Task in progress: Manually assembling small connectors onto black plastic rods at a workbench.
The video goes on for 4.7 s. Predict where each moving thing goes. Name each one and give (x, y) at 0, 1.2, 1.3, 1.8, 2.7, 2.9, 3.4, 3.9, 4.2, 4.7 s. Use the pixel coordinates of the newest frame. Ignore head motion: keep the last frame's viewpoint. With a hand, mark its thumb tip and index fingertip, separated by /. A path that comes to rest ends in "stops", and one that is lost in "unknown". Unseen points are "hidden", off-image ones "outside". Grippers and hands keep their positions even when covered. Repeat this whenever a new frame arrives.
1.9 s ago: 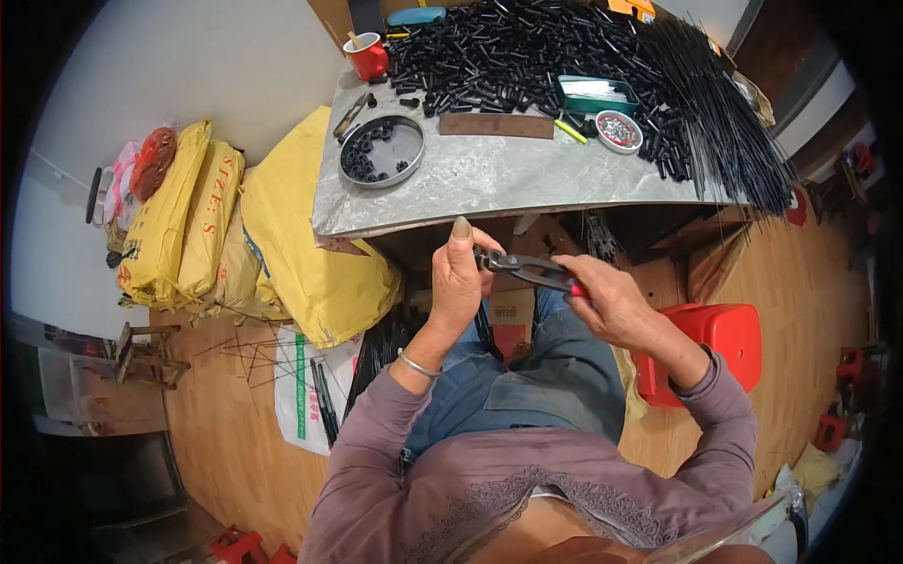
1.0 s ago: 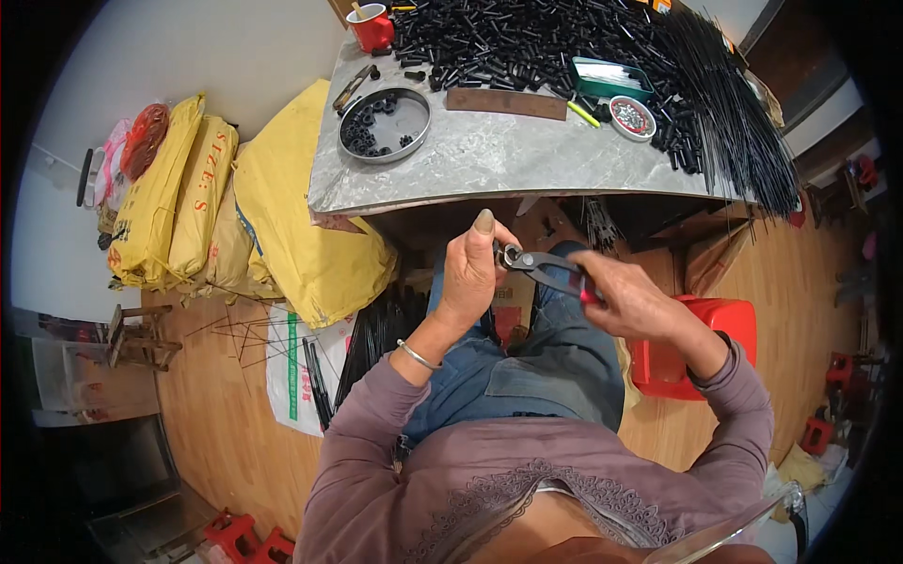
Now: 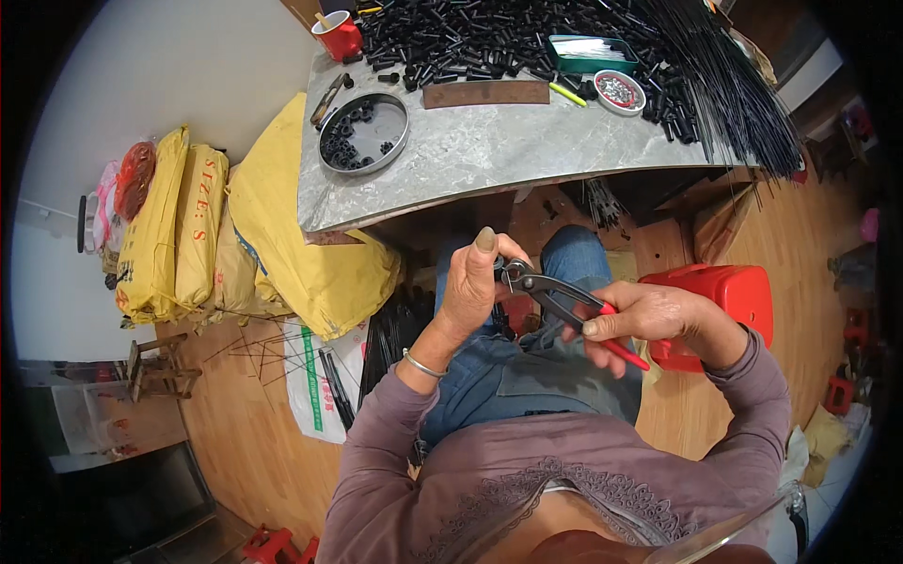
red-handled pincers: (570, 303) (576, 161) (595, 111) (597, 86) (606, 109) (580, 143) (532, 194) (523, 197) stops
black rod bundle with hub: (501, 313) (497, 303) (504, 304) (499, 292) (512, 290) (510, 283) (478, 297) (468, 303) stops
left hand: (481, 227)/(526, 270) (447, 211)/(492, 250) (457, 214)/(502, 254) (457, 214)/(503, 251) (477, 245)/(517, 239) (481, 232)/(518, 221) (438, 235)/(475, 216) (425, 240)/(464, 208) stops
right hand: (585, 333)/(570, 340) (609, 175)/(601, 165) (624, 116)/(623, 113) (617, 90)/(618, 87) (590, 110)/(597, 119) (556, 159)/(561, 168) (487, 215)/(487, 238) (464, 225)/(467, 237) stops

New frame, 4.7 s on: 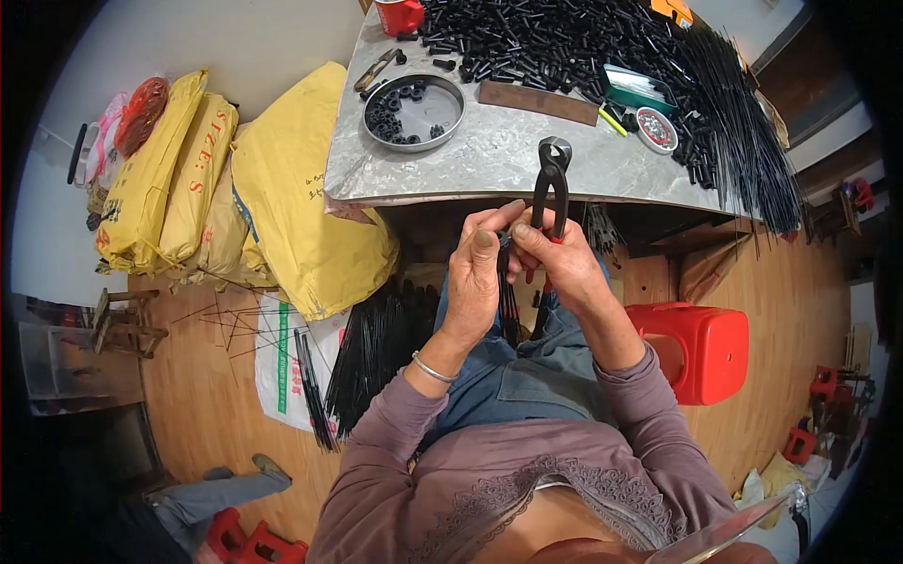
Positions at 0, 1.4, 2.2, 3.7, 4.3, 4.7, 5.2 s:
red-handled pincers: (549, 211) (576, 297) (603, 295) (646, 162) stops
left hand: (484, 230)/(516, 210) (474, 200)/(528, 247) (506, 207)/(540, 255) (364, 320)/(348, 322) (389, 301)/(383, 305) (387, 302)/(383, 306) (399, 312)/(397, 317)
right hand: (516, 225)/(512, 237) (574, 325)/(550, 313) (593, 319)/(595, 324) (705, 121)/(723, 123) (736, 107)/(745, 110) (740, 105)/(740, 106) (749, 85)/(748, 90)

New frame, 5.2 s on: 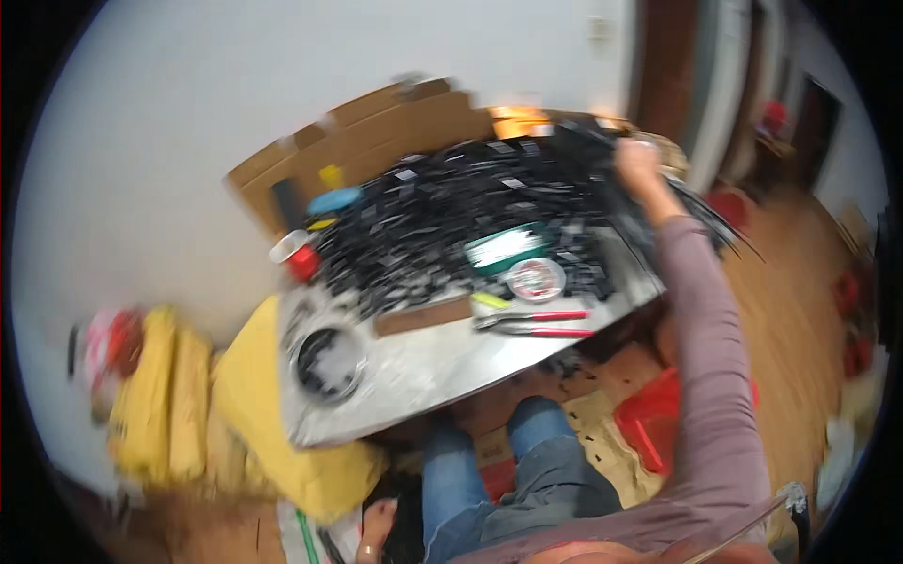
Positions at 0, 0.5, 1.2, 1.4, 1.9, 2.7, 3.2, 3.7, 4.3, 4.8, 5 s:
bundle of black rods: (642, 169) (587, 183) (271, 293) (350, 239) (370, 261) (409, 261) (424, 258) (423, 260) (431, 265) (407, 300) (353, 316)
left hand: (393, 500)/(394, 503) (456, 445)/(479, 421) (174, 197)/(214, 240) (314, 124)/(341, 194) (326, 174)/(348, 177) (372, 161)/(398, 179) (389, 178)/(413, 180) (394, 190)/(416, 184) (416, 204)/(428, 197) (382, 241)/(392, 220) (356, 284)/(368, 254)

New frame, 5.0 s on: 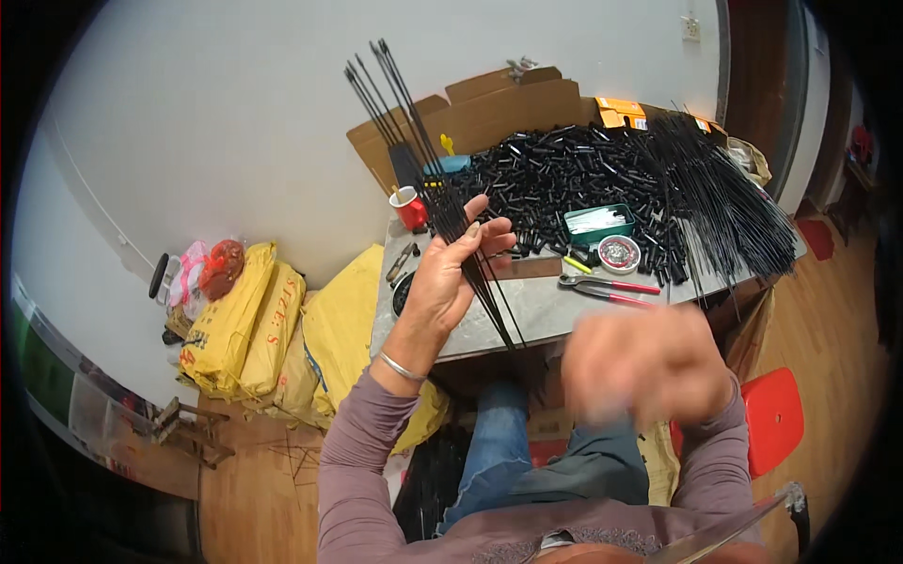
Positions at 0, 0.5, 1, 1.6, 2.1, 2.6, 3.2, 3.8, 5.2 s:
bundle of black rods: (463, 247) (472, 269) (482, 293) (517, 294) (517, 290) (516, 294) (518, 274) (515, 271) (517, 300)
left hand: (470, 222)/(481, 204) (480, 236)/(501, 224) (495, 301)/(521, 296) (536, 320)/(550, 319) (537, 344)/(517, 283) (506, 287)/(509, 246) (526, 278)/(528, 264) (515, 280)/(501, 237) (523, 270)/(520, 257)
right hand: (612, 388)/(586, 391) (619, 531)/(589, 528) (495, 308)/(482, 292) (521, 230)/(499, 221) (503, 292)/(490, 293) (507, 305)/(495, 311) (602, 221)/(602, 216) (601, 218)/(599, 213) (544, 256)/(540, 248)

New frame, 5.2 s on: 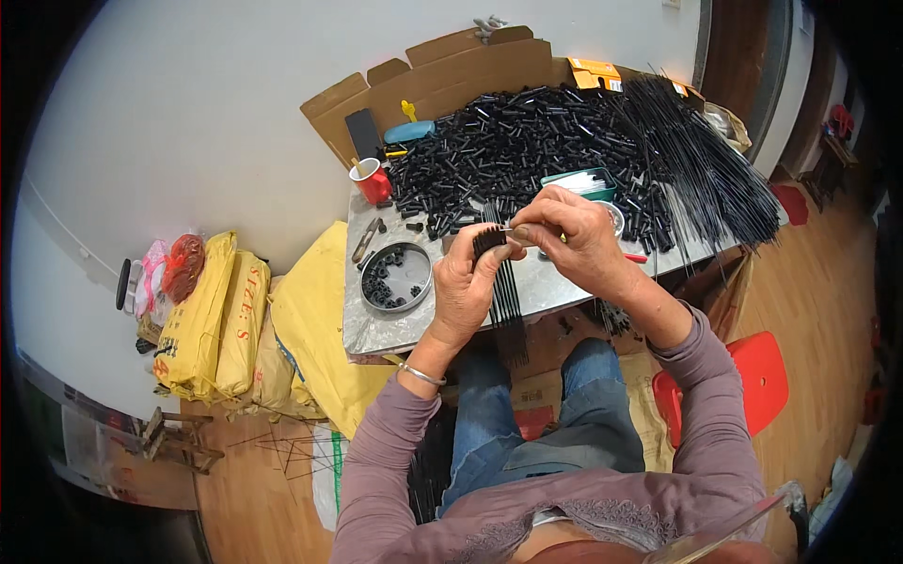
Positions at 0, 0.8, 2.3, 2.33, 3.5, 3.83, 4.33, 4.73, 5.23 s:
bundle of black rods: (501, 279) (506, 281) (502, 284) (502, 284) (499, 285) (498, 287) (508, 286) (521, 279) (516, 283)
thin silver wire: (511, 228) (515, 228) (502, 234) (502, 235) (481, 240) (483, 239) (510, 216) (522, 205) (522, 221)
left hand: (505, 246)/(500, 230) (508, 246)/(504, 233) (509, 254)/(514, 237) (509, 254)/(513, 237) (497, 261)/(501, 253) (503, 265)/(510, 260) (535, 321)/(525, 272) (535, 324)/(521, 265) (537, 334)/(514, 265)
right hand: (528, 228)/(524, 221) (531, 228)/(528, 221) (518, 235)/(513, 222) (517, 235)/(512, 221) (500, 240)/(492, 228) (495, 251)/(479, 223) (471, 246)/(488, 234) (515, 191)/(513, 189) (556, 175)/(556, 172)

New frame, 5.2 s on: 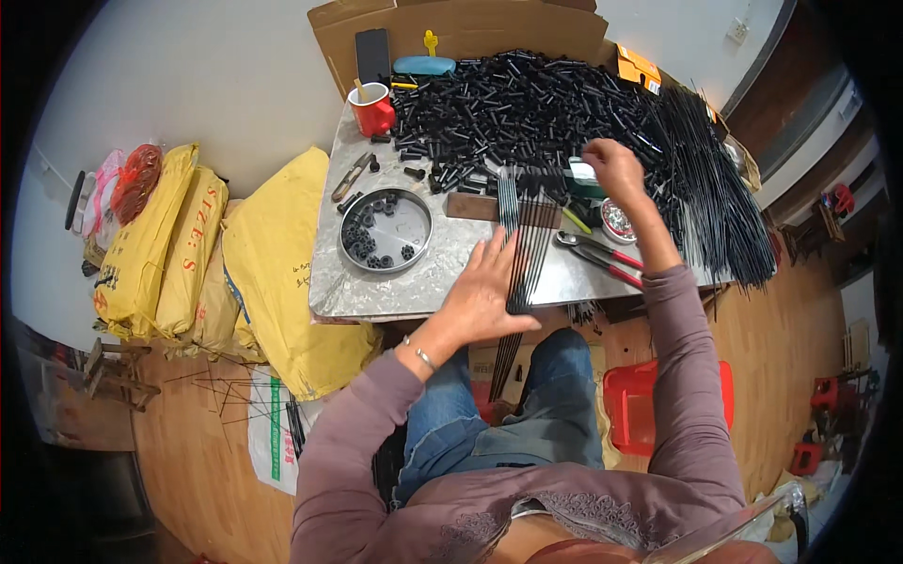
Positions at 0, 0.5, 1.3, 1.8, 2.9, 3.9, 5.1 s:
bundle of black rods: (522, 265) (520, 276) (526, 279) (528, 284) stops
thin silver wire: (545, 199) (558, 227) (585, 243) (600, 258) (593, 272) (595, 266) (595, 273)
thin silver wire: hidden hidden (490, 177) (522, 205) (517, 209) (528, 200) (514, 200)
left hand: (533, 326)/(525, 245) (534, 342)/(521, 265) (536, 344)/(528, 266) (537, 352)/(529, 275) (538, 356)/(525, 283) (536, 355)/(529, 275) (536, 354)/(531, 276)
right hand: (583, 157)/(583, 154) (617, 172)/(618, 170) (513, 176)/(515, 178) (561, 205)/(561, 201) (561, 209)/(557, 205) (551, 195)/(549, 193) (534, 199)/(531, 195)

